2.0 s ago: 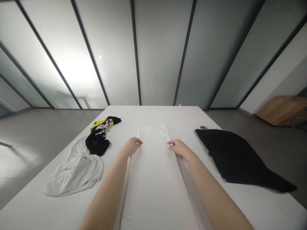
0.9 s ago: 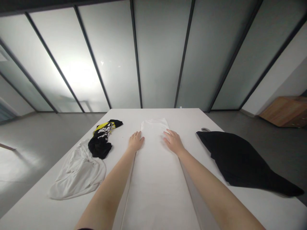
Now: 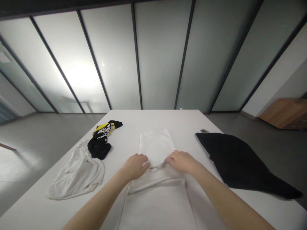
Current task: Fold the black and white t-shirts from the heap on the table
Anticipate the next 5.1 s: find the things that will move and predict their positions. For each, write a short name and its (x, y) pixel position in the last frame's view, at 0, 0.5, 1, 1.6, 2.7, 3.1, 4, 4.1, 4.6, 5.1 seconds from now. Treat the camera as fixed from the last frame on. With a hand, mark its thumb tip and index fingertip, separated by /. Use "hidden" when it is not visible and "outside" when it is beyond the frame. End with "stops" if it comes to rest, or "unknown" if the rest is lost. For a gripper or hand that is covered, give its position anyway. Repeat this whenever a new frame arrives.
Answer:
white folded t-shirt: (157, 178) (157, 176) (158, 178) (155, 166) (155, 167) (157, 148) stops
left hand: (150, 164)/(148, 162) (143, 136)/(147, 138) (146, 134)/(149, 137) (139, 109)/(143, 113) (143, 157)/(141, 152) (145, 143)/(142, 138) (143, 147)/(140, 151) (142, 145)/(140, 151) (143, 147)/(140, 146) (142, 148)/(141, 147)
right hand: (166, 158)/(170, 161) (167, 135)/(165, 137) (165, 135)/(166, 138) (168, 117)/(165, 119) (167, 161)/(166, 154) (167, 143)/(167, 138) (171, 156)/(171, 153) (171, 156)/(171, 153) (171, 155)/(171, 154) (171, 158)/(171, 157)

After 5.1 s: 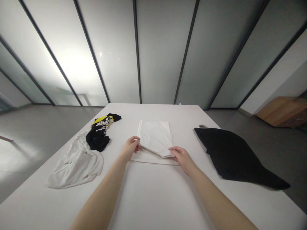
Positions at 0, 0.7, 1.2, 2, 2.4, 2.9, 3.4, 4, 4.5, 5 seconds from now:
white folded t-shirt: (155, 141) (154, 141) (154, 142) (154, 144) (157, 149) (157, 154) (157, 152) (154, 139) stops
left hand: (141, 141)/(139, 140) (140, 145)/(138, 145) (139, 144)/(135, 151) (158, 171)/(153, 163) (155, 154)/(159, 151) (153, 153)/(150, 143) (154, 181)/(156, 159) (158, 162)/(157, 146) (145, 157)/(146, 147) (145, 155)/(147, 152)
right hand: (169, 151)/(169, 150) (167, 155)/(170, 157) (170, 153)/(176, 162) (160, 166)/(164, 163) (157, 159)/(156, 158) (163, 156)/(165, 146) (160, 163)/(160, 151) (156, 155)/(156, 143) (173, 153)/(171, 147) (167, 161)/(164, 156)

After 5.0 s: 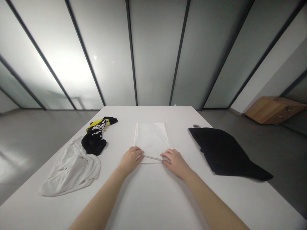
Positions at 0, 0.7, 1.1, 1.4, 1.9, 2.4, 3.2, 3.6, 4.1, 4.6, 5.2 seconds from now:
white folded t-shirt: (151, 142) (152, 146) (152, 146) (153, 146) (153, 147) (153, 147) (154, 156) (156, 167) (155, 168) (155, 173) (154, 186)
left hand: (142, 156)/(144, 154) (142, 161)/(142, 161) (144, 160)/(143, 160) (144, 158)/(143, 159) (146, 162)/(147, 162) (148, 169)/(149, 165) (154, 170)/(147, 174) (153, 166)/(154, 155) (145, 160)/(143, 148) (152, 171)/(148, 166) (150, 162)/(151, 152)
right hand: (163, 161)/(161, 157) (163, 163)/(163, 165) (162, 159)/(163, 163) (162, 158)/(164, 163) (161, 168)/(163, 168) (158, 169)/(160, 169) (158, 164)/(162, 170) (153, 167)/(152, 158) (164, 157)/(166, 148) (160, 164)/(158, 158) (152, 166)/(149, 155)

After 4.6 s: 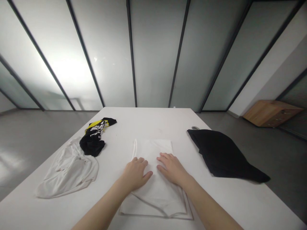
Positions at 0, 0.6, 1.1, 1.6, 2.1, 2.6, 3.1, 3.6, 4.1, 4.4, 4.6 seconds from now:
white folded t-shirt: (153, 174) (153, 188) (152, 187) (153, 190) (153, 190) (152, 189) (151, 193) (144, 187) (137, 175) (138, 174) (140, 177)
left hand: (151, 172)/(147, 167) (149, 163)/(150, 153) (141, 158)/(139, 151) (149, 164)/(151, 154) (140, 155)/(138, 147) (133, 155)/(136, 146) (144, 165)/(151, 161) (131, 147)/(131, 149) (116, 144)/(116, 147) (121, 147)/(119, 152) (125, 151)/(123, 152)
right hand: (159, 165)/(157, 160) (151, 167)/(148, 156) (160, 160)/(161, 152) (152, 164)/(149, 154) (163, 155)/(165, 147) (167, 152)/(168, 151) (156, 172)/(150, 160) (163, 164)/(158, 169) (160, 157)/(157, 159) (159, 156)/(157, 154) (159, 157)/(157, 157)

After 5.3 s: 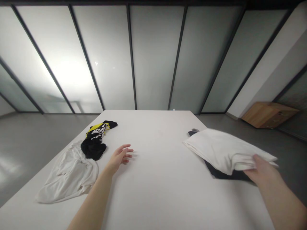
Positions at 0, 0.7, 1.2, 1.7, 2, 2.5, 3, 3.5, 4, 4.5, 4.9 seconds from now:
white folded t-shirt: (197, 161) (223, 151) (225, 160) (222, 153) (217, 157) (219, 153) (219, 160) stops
black t-shirt with yellow and white print: (96, 139) (96, 139) (96, 139) (96, 139) (96, 139) (96, 139) (96, 138) (107, 139) (139, 148) (136, 147) (141, 151)
left hand: (129, 148)/(130, 146) (130, 149)/(130, 149) (133, 150)/(132, 152) (131, 150)/(130, 151) (131, 150)/(130, 152) (131, 150)/(131, 152) (113, 151)/(108, 146) (129, 151)/(132, 144) (150, 175)/(151, 163) (133, 155)/(137, 153) (157, 181)/(157, 169)

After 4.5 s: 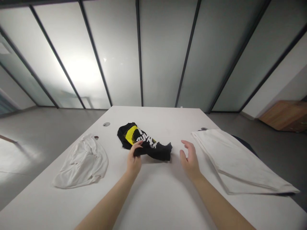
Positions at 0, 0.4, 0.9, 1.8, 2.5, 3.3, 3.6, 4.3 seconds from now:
black t-shirt with yellow and white print: (143, 142) (148, 147) (153, 148) (154, 156) (166, 155) (168, 152) (163, 151) (160, 178)
left hand: (140, 150)/(144, 149) (164, 178)/(164, 166) (136, 154)/(133, 151) (154, 166)/(159, 163) (138, 150)/(140, 145) (131, 142)/(127, 146) (124, 137)/(127, 140) (121, 143)/(124, 140)
right hand: (181, 150)/(180, 142) (161, 178)/(158, 170) (180, 150)/(180, 155) (165, 156)/(162, 155) (196, 141)/(190, 144) (199, 141)/(194, 140) (197, 141)/(189, 139) unknown

